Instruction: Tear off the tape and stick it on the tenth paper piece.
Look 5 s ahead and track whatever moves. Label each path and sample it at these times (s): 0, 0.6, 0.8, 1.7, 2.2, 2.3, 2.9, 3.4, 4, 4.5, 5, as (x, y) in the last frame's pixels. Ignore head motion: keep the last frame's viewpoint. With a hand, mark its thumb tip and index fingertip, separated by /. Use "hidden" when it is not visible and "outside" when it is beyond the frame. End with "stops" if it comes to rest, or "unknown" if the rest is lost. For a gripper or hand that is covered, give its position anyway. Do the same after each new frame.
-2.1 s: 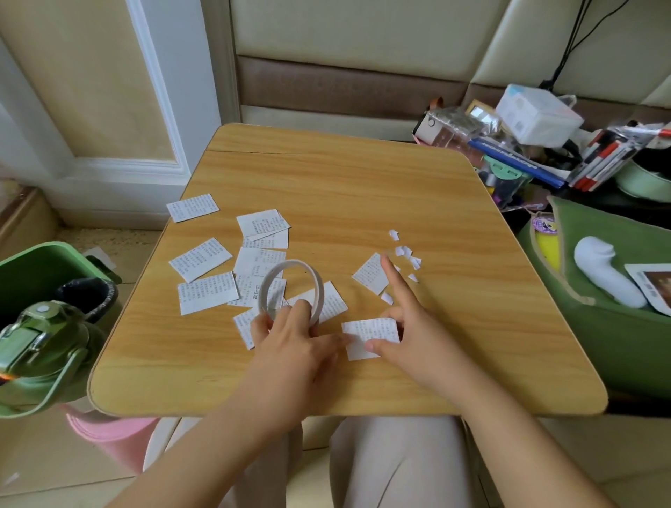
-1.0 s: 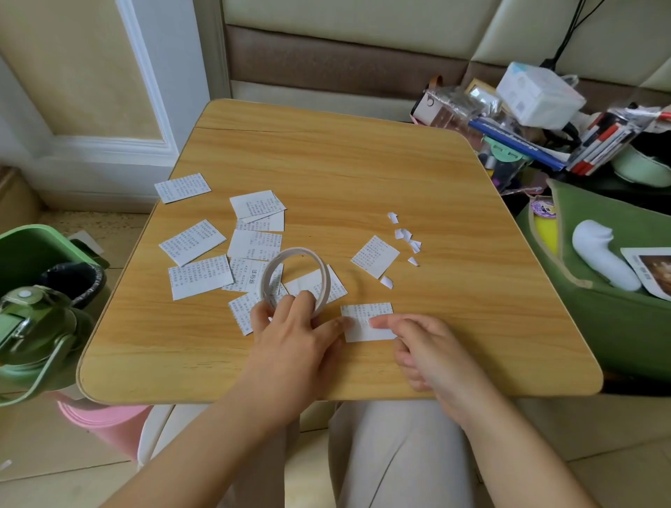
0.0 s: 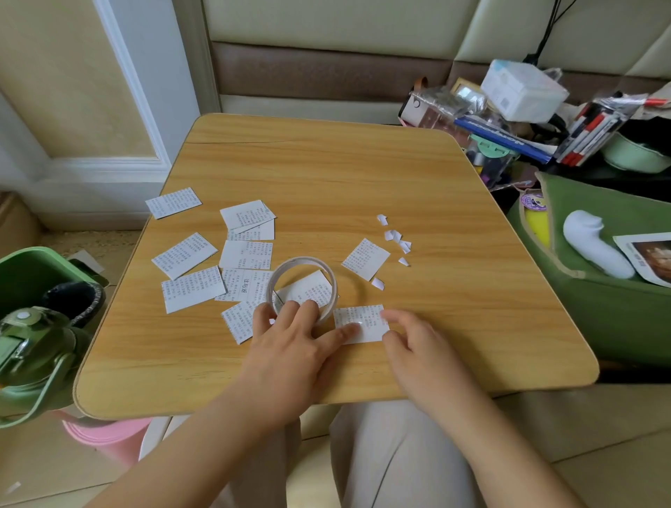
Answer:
white tape roll: (301, 291) (297, 292) (292, 292) (284, 296) (283, 298) (285, 299) (284, 299) (285, 301) (289, 303) (291, 303) (282, 299)
printed paper slip: (366, 259) (366, 259) (366, 259) (363, 258) (365, 265) (366, 261) (359, 324) (361, 321) (360, 322) (358, 317) (360, 308)
left hand: (333, 349)/(348, 324) (335, 343)/(350, 323) (330, 345)/(350, 322) (328, 349)/(340, 326) (329, 350)/(342, 324) (329, 350)/(342, 325) (323, 348)/(332, 334) (322, 347)/(332, 327) (325, 352)/(339, 327) (326, 351)/(339, 328) (315, 346)/(338, 316)
right hand: (391, 326)/(374, 309) (389, 333)/(357, 316) (396, 337)/(356, 316) (352, 263)/(369, 234) (356, 267)/(365, 243) (358, 264)/(365, 242) (360, 303)/(362, 303) (363, 299)/(366, 298) (363, 299)/(367, 298) (361, 321)/(368, 312) (374, 303)/(379, 315)

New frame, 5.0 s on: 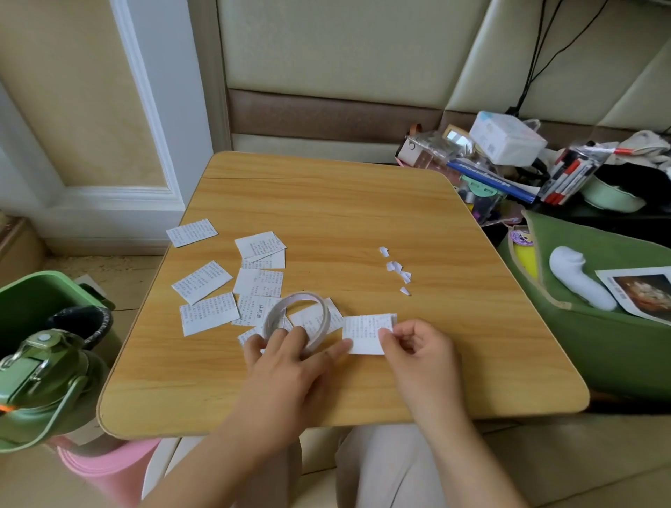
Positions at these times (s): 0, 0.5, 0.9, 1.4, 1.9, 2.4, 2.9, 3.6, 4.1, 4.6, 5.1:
white tape roll: (295, 325) (336, 287) (325, 287) (307, 284) (313, 286) (313, 285) (308, 288) (307, 280) (335, 283) (338, 289) (343, 287)
printed paper slip: (367, 334) (396, 316) (395, 315) (390, 314) (391, 312) (392, 312) (387, 309) (385, 320) (380, 313) (393, 324) (383, 350)
left hand: (326, 370)/(346, 341) (377, 307)/(374, 309) (377, 297)/(365, 317) (370, 298)/(359, 312) (370, 295)/(367, 322) (373, 291)/(366, 320) (363, 294)/(363, 323) (361, 309)/(349, 317) (378, 298)/(375, 310) (388, 321)/(375, 325) (400, 314)/(388, 322)
right hand: (379, 329)/(385, 341) (409, 319)/(417, 319) (402, 301)/(419, 317) (417, 308)/(416, 310) (418, 305)/(417, 306) (420, 304)/(416, 307) (427, 303)/(422, 306) (403, 303)/(421, 309) (390, 304)/(396, 300) (412, 309)/(408, 308) (379, 338)/(392, 327)

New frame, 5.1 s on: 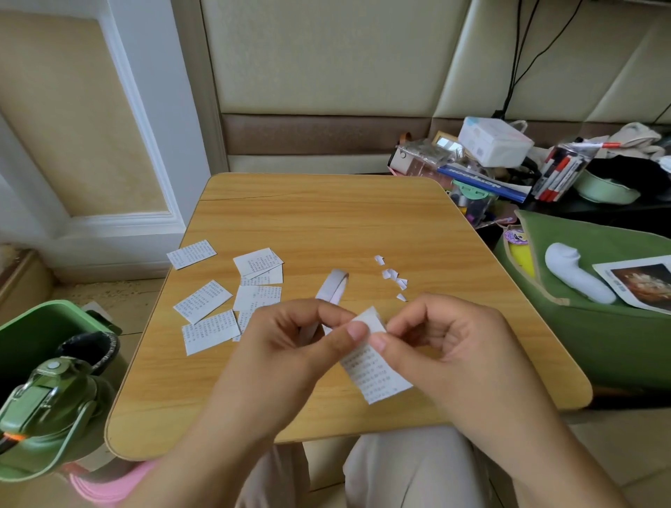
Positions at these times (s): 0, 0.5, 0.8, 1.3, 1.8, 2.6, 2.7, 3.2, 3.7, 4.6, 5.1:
white tape roll: (328, 299) (310, 324) (308, 329) (303, 330) (299, 331) (299, 318) (267, 316) (274, 318) (278, 320) stops
printed paper slip: (369, 356) (358, 323) (358, 324) (355, 323) (358, 330) (351, 332) (356, 340) (352, 361) stops
left hand: (382, 320)/(374, 329) (329, 307)/(347, 312) (324, 307)/(342, 315) (322, 304)/(337, 321) (323, 313)/(331, 324) (340, 317)/(333, 349) (328, 325)/(322, 337) (343, 364)/(341, 353) stops
right hand: (364, 344)/(377, 333) (378, 334)/(382, 343) (381, 328)/(383, 341) (378, 329)/(386, 342) (343, 318)/(336, 323) (347, 320)/(345, 328) (354, 331)/(364, 347) (364, 351)/(372, 334) (371, 346)/(369, 353) (367, 349)/(368, 355) (364, 353)/(365, 358)

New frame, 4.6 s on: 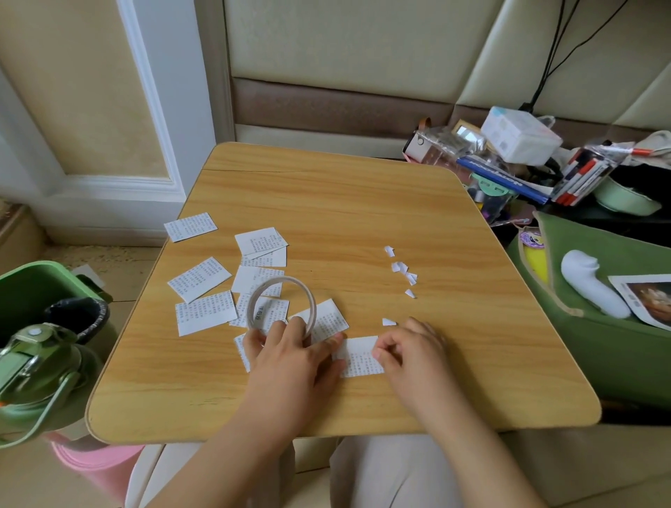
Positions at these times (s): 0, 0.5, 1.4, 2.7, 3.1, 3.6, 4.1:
white tape roll: (281, 309) (282, 308) (284, 310) (284, 311) (286, 311) (288, 311) (320, 314)
printed paper slip: (359, 356) (357, 357) (355, 358) (344, 363) (349, 362) (360, 360) (361, 372)
left hand: (343, 360)/(340, 345) (343, 362)/(341, 346) (344, 363)/(341, 349) (344, 363)/(342, 351) (342, 362)/(340, 349) (341, 362)/(343, 343) (332, 353)/(358, 334)
right hand: (370, 345)/(371, 351) (367, 348)/(367, 354) (361, 344)/(359, 351) (343, 343)/(340, 350) (346, 341)/(344, 346) (379, 351)/(379, 356) (362, 329)/(340, 324)

